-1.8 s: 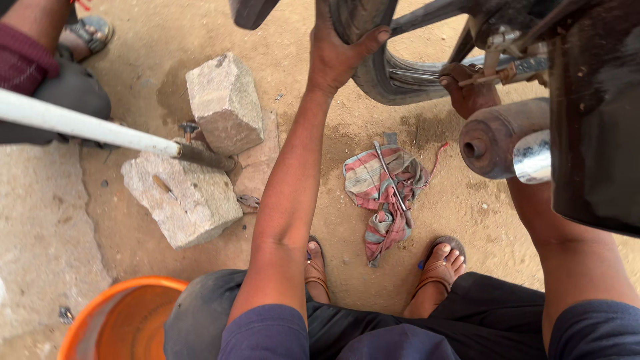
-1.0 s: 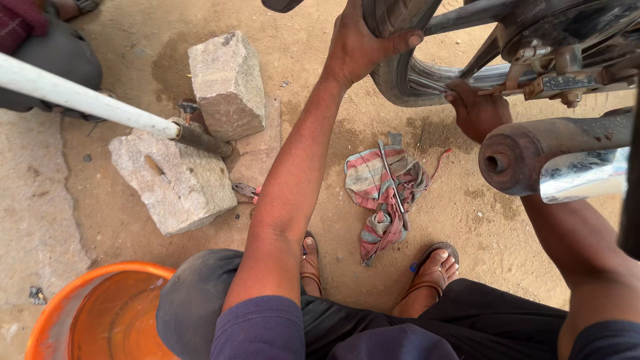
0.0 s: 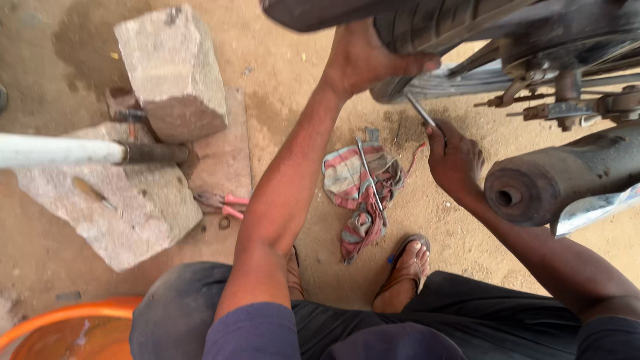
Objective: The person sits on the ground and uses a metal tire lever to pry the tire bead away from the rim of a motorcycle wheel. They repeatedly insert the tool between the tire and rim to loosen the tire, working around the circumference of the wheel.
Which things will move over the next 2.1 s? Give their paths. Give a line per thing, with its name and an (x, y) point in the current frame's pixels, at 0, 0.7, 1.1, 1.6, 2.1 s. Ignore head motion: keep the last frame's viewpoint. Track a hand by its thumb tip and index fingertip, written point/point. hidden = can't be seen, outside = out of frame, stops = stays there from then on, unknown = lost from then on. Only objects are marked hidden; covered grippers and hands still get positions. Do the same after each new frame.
metal tire lever: (424, 115) (347, 148) (450, 119) (444, 92) (443, 103)
motorcycle rear wheel with black tire: (470, 45) (417, 73) (476, 75) (507, 78) (486, 77)
left hand: (432, 78)/outside (385, 102)/(375, 32) (418, 114)/(413, 28) (459, 81)/(431, 12) (447, 79)/(424, 24)
right hand: (429, 126)/(428, 123) (329, 167)/(332, 157) (456, 140)/(456, 133) (459, 102)/(455, 94) (452, 117)/(454, 106)

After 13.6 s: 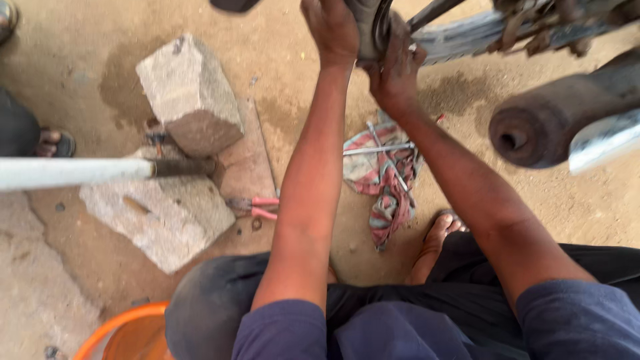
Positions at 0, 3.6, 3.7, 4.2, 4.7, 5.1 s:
metal tire lever: (378, 149) (418, 30) (416, 33) (401, 40) (367, 40) (301, 92)
motorcycle rear wheel with black tire: (430, 28) (439, 17) (435, 6) outside outside outside
left hand: outside (394, 6)/(380, 2) (395, 9)/outside (385, 10)/outside (368, 0)/outside (382, 63)/(373, 20)
right hand: (364, 60)/(399, 21) (432, 37)/(439, 43) (433, 43)/(442, 51) (415, 59)/(426, 74) (377, 79)/(386, 96) (319, 134)/(326, 134)

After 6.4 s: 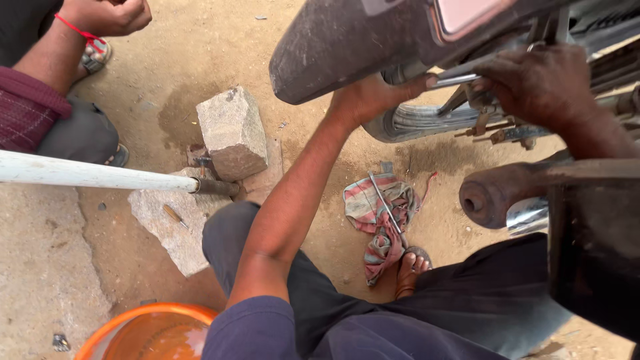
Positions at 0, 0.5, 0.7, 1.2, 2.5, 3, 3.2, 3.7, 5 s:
metal tire lever: (462, 79) (455, 86) (463, 76) (489, 52) (438, 94) (422, 108) (415, 121) (371, 109) (464, 107)
motorcycle rear wheel with black tire: (440, 108) (436, 99) (440, 99) (467, 76) (473, 57) (482, 69) (493, 76) (498, 90) (486, 96)
left hand: (433, 91)/(408, 51) (438, 77)/(416, 47) (454, 69)/(437, 37) (466, 33)/outside (455, 10)/outside (430, 26)/(415, 0) (433, 34)/(417, 10) (427, 46)/(413, 24) (447, 85)/(428, 47)
right hand: (480, 81)/(478, 66) (462, 67)/(479, 50) (464, 82)/(479, 75) (497, 57)/(505, 49) (457, 117)/(436, 112) (427, 134)/(409, 132) (390, 140)/(381, 131) (319, 108)/(315, 113) (489, 119)/(506, 106)

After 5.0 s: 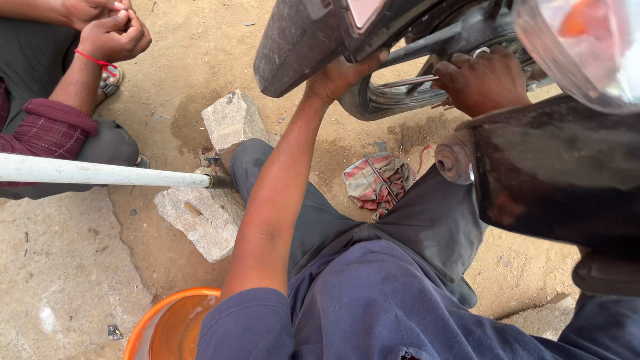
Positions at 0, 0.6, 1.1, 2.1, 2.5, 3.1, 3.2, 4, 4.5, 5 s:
metal tire lever: (412, 81) (396, 59) (409, 58) (411, 49) (412, 46) (420, 56) (420, 58) (409, 80) (418, 82) (435, 86)
motorcycle rear wheel with black tire: (425, 68) (410, 78) (414, 72) (426, 54) (419, 30) (436, 34) (436, 33) (435, 46) (481, 54) (451, 50)
left hand: (386, 64)/(369, 35) (395, 48)/(363, 39) (436, 16)/outside (438, 6)/outside outside outside outside outside outside (438, 33)/outside
right hand: (434, 88)/(449, 74) (422, 61)/(429, 43) (419, 61)/(436, 59) (447, 35)/(459, 21) (434, 53)/(450, 52) (444, 65)/(435, 58) (443, 71)/(438, 75) (435, 97)/(422, 97) (387, 120)/(382, 127) (465, 89)/(469, 77)

